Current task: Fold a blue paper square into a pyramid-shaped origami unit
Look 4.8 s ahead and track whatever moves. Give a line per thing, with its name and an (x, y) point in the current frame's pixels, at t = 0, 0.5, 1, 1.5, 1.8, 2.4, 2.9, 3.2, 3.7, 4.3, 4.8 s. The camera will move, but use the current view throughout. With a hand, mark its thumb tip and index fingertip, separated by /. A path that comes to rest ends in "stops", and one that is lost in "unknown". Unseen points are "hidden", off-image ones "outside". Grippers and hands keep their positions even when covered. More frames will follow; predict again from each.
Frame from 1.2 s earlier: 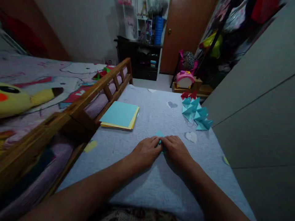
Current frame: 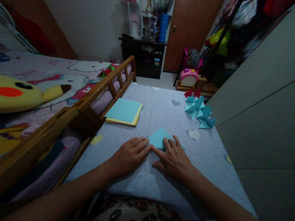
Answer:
left hand: (145, 154)/(151, 147) (141, 154)/(146, 151) (139, 153)/(144, 151) (139, 153)/(145, 151) (139, 153)/(145, 151) (151, 159)/(155, 152) (140, 153)/(142, 151) (138, 152)/(140, 151) (136, 152)/(139, 151) (149, 150)/(149, 139) (149, 149)/(152, 132)
right hand: (153, 164)/(150, 145) (155, 166)/(153, 148) (167, 162)/(166, 149) (182, 165)/(179, 151) (190, 164)/(186, 152) (157, 162)/(155, 149) (147, 166)/(147, 148) (163, 166)/(162, 151) (187, 165)/(184, 155) (169, 148)/(167, 133) (176, 144)/(171, 143)

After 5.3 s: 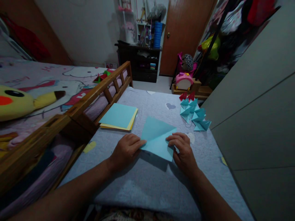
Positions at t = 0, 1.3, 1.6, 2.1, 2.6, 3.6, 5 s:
left hand: (140, 145)/(145, 143) (146, 158)/(149, 159) (146, 149)/(151, 141) (145, 144)/(152, 136) (145, 145)/(149, 144) (143, 145)/(149, 141) (143, 145)/(149, 140)
right hand: (174, 147)/(169, 148) (163, 156)/(159, 158) (165, 148)/(163, 150) (167, 144)/(163, 141) (164, 145)/(159, 142) stops

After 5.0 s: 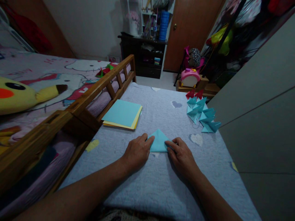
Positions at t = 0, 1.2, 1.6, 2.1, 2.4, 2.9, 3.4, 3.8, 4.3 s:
left hand: (147, 145)/(153, 140) (159, 152)/(162, 142) stops

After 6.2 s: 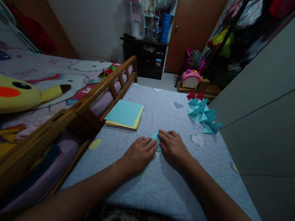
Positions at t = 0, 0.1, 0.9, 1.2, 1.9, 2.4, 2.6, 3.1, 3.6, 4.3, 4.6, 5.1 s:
left hand: (155, 154)/(159, 147) (153, 158)/(157, 147) (133, 162)/(136, 148) (138, 159)/(143, 155) (153, 168)/(156, 152) (153, 167)/(156, 152) (153, 167)/(156, 153) (152, 166)/(156, 152) (149, 166)/(151, 153) (131, 151)/(134, 144) (139, 160)/(142, 151) (141, 154)/(142, 142)
right hand: (161, 143)/(157, 136) (161, 143)/(157, 136) (161, 144)/(157, 136) (161, 144)/(157, 136) (156, 144)/(155, 134) (171, 147)/(170, 133) (180, 148)/(178, 135) (193, 144)/(192, 130) (162, 153)/(156, 151) (163, 153)/(156, 150) (163, 153)/(156, 150) (168, 146)/(167, 136)

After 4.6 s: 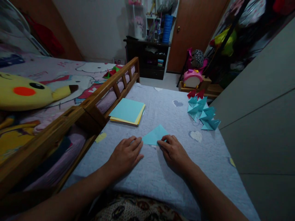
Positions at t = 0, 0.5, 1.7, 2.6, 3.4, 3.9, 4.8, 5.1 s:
left hand: (140, 152)/(144, 145) (142, 147)/(143, 137) (147, 144)/(153, 128) (153, 139)/(151, 142) (148, 142)/(156, 144) (151, 138)/(151, 138) (152, 140)/(153, 134) (159, 154)/(166, 148)
right hand: (163, 147)/(156, 144) (168, 140)/(167, 131) (174, 140)/(169, 141) (167, 144)/(162, 143) (178, 145)/(172, 143) (176, 139)/(176, 143) (174, 138)/(172, 137) (173, 138)/(172, 137)

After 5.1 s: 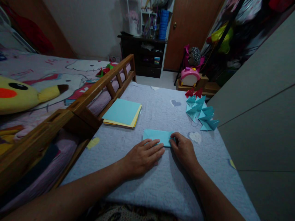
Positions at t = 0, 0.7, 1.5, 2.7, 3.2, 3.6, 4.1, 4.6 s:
left hand: (157, 159)/(164, 152) (150, 148)/(150, 145) (148, 142)/(148, 133) (148, 140)/(151, 136) (148, 139)/(151, 135) (148, 139)/(151, 135) (149, 140)/(153, 136) (150, 143)/(154, 138)
right hand: (172, 140)/(170, 139) (171, 150)/(164, 143) (174, 143)/(173, 142) stops

